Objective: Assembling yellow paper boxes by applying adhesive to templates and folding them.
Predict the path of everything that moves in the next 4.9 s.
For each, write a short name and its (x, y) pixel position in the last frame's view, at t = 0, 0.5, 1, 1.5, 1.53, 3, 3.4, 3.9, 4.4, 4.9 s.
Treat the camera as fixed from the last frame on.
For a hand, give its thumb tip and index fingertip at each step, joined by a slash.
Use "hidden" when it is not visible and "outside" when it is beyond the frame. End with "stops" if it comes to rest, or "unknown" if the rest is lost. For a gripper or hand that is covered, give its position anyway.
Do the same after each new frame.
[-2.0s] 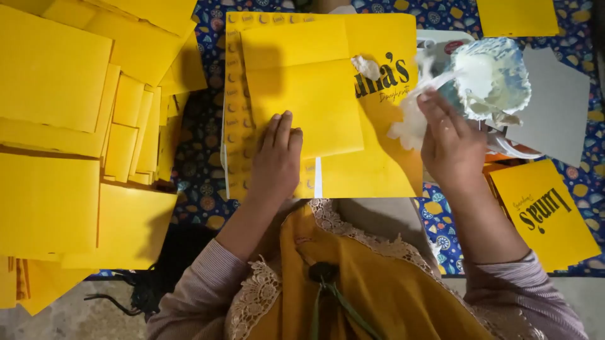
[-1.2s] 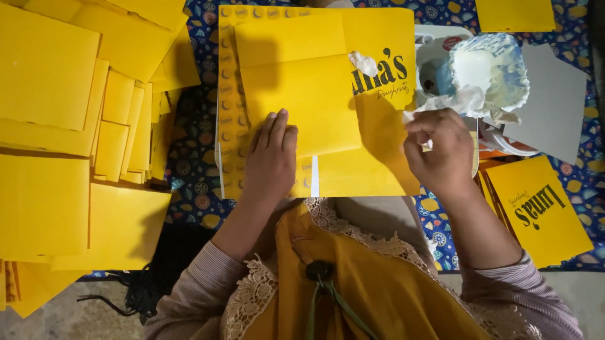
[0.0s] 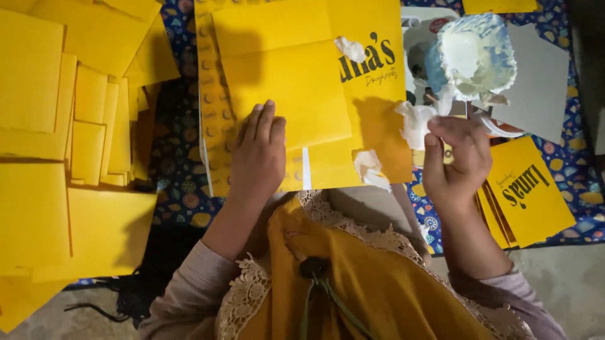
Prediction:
large crumpled white tissue: (419, 123) (425, 128) (425, 128) (377, 133) (378, 134) (314, 93) (293, 132) (303, 124) (382, 111) (391, 122)
left hand: (281, 132)/(282, 118) (279, 140)/(272, 119) (282, 144)/(280, 128) (280, 146)/(279, 130) (280, 145)/(279, 129) (288, 147)/(276, 133) (275, 151)/(275, 139) (277, 152)/(276, 140) (377, 170)/(390, 142) (402, 164)/(417, 141)
right hand: (429, 132)/(431, 130) (271, 126)/(264, 64) (373, 191)/(387, 136) (389, 143)/(380, 131) (388, 146)/(379, 129) (332, 110)/(328, 98) (306, 140)/(306, 136) (318, 132)/(318, 116) (430, 118)/(440, 109) (543, 130)/(549, 89)

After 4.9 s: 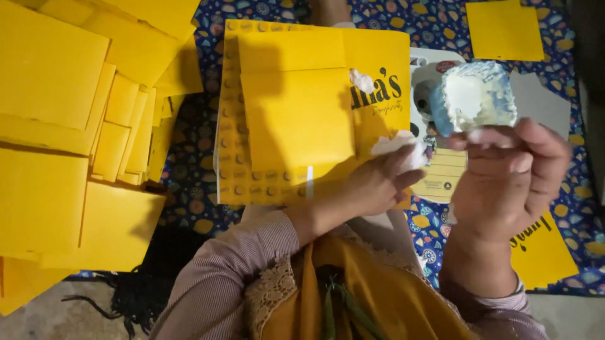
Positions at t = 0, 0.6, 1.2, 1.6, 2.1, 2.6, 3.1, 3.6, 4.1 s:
folded yellow paper box: (298, 99) (298, 99) (303, 116) (290, 118) (277, 126) (125, 144) (148, 150) (292, 139) (292, 139)
large crumpled white tissue: (397, 151) (411, 149) stops
stack of yellow box templates: (541, 247) (541, 247) (541, 247) (541, 247) (541, 247) (541, 247) (541, 247) (541, 247) (529, 245)
left hand: (405, 190)/(419, 170) (297, 131)/(288, 101) (302, 137)/(288, 94) (277, 146)/(253, 119) (243, 154)/(240, 131) (92, 154)/(77, 139) (136, 142)/(118, 129) (204, 125)/(191, 111) (383, 223)/(398, 211)
right hand: (525, 159)/(529, 127) (283, 145)/(290, 89) (311, 134)/(323, 81) (350, 144)/(370, 92) (411, 160)/(382, 103) (384, 172)/(343, 140) (360, 179)/(334, 156) (509, 201)/(504, 204) (477, 235)/(483, 232)

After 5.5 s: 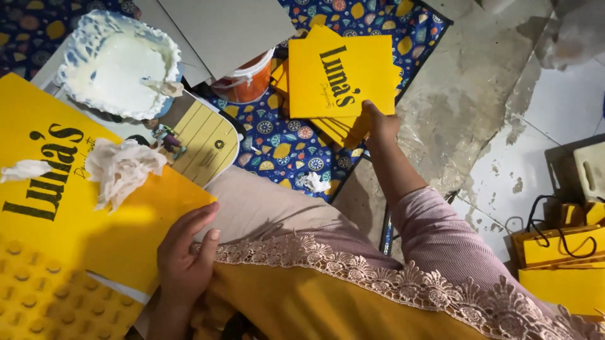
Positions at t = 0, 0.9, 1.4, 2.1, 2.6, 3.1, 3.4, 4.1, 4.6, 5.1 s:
stack of yellow box templates: (342, 80) (374, 28) outside outside outside (47, 314) (92, 271) outside outside outside
left hand: (216, 235)/(214, 214) (213, 242)/(231, 235) outside outside outside outside outside outside outside outside
right hand: (370, 106)/(372, 109) (444, 71)/(445, 72) outside outside outside (61, 293)/(26, 275) (31, 195)/outside outside (24, 231)/(24, 189) outside

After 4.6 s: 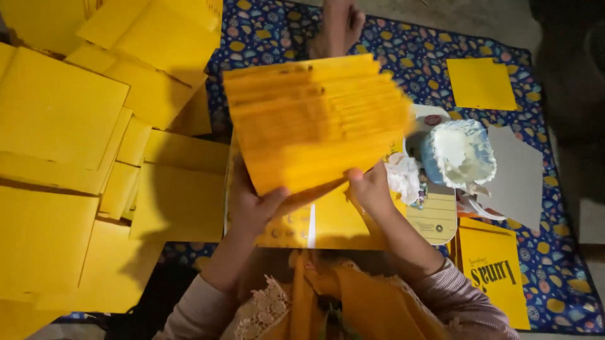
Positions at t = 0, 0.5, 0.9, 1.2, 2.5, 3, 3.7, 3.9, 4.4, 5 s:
stack of yellow box templates: (312, 127) (294, 145) (237, 95) stops
yellow box template with white inside: hidden (296, 134) (298, 143) (294, 152) (299, 151) (297, 146) (281, 146) (292, 142) (301, 139) (300, 145)
grey cardboard square: (515, 178) (515, 178) (515, 178) (515, 178) (515, 178) (515, 178) outside (543, 127) (314, 150) (298, 144)
left hand: (289, 190)/(256, 153) (271, 157)/(253, 127) (280, 161)/(260, 121) (286, 174)/(252, 118) (283, 166)/(281, 142) (284, 163)/(263, 100) (276, 164)/(257, 114) (282, 158)/(270, 108) (249, 137)/(262, 107) (249, 163)/(254, 121)
right hand: (357, 169)/(357, 150) (337, 160)/(350, 115) (355, 221)/(344, 207) (329, 224)/(323, 199) (347, 213)/(371, 174) (472, 202)/(490, 181) (570, 220)/(565, 217) (492, 186)/(493, 201) (384, 155)/(368, 158) (352, 165)/(334, 158)

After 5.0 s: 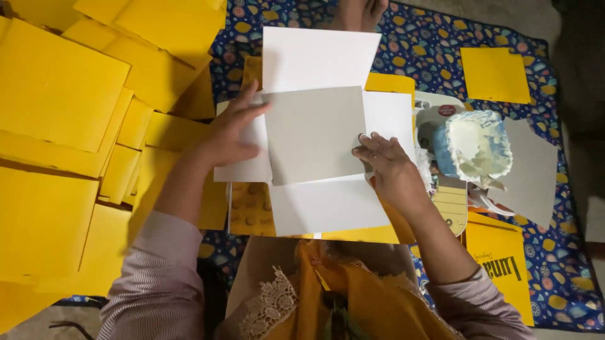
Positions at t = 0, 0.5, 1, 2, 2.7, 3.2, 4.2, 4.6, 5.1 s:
glue-covered applicator stick: (490, 181) (490, 181) (490, 181) (490, 181) (490, 181) (475, 167) (483, 151) (493, 161) (486, 163)
left hand: (260, 150)/(269, 106) (278, 162)/(268, 108) (274, 160)/(264, 108) (307, 163)/(307, 136) (307, 167)/(313, 141) stops
right hand: (371, 160)/(352, 153) (353, 163)/(355, 141) (356, 165)/(355, 142) (350, 162)/(352, 138) (484, 183)/(521, 165) (481, 179)/(488, 170) (499, 153)/(504, 144) (510, 162)/(517, 160) (505, 180)/(506, 165)

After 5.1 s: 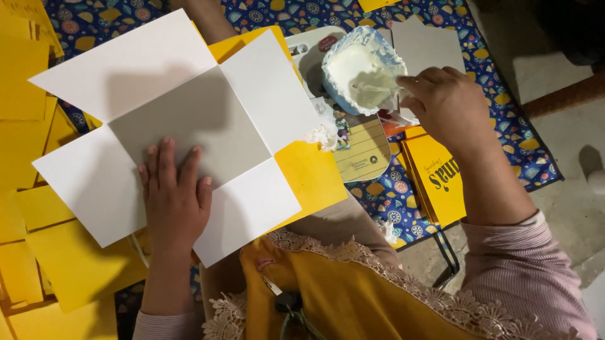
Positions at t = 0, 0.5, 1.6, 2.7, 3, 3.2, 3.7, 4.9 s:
glue-covered applicator stick: (383, 87) (392, 76) (213, 107) (222, 108) (250, 142) (221, 91) (205, 136) (166, 127)
left hand: (210, 175)/(198, 149) (208, 178)/(195, 148) (208, 175)/(188, 150) (196, 172)/(177, 147) (197, 168)/(178, 147) (197, 169)/(178, 144) (194, 176)/(156, 134) (209, 181)/(137, 129)
right hand: (407, 97)/(401, 80) (424, 79)/(421, 72) (240, 107)/(240, 104) (248, 114)/(247, 115) (274, 138)/(275, 136) (241, 86)/(244, 86) (228, 139)/(226, 138) (179, 114)/(182, 113)

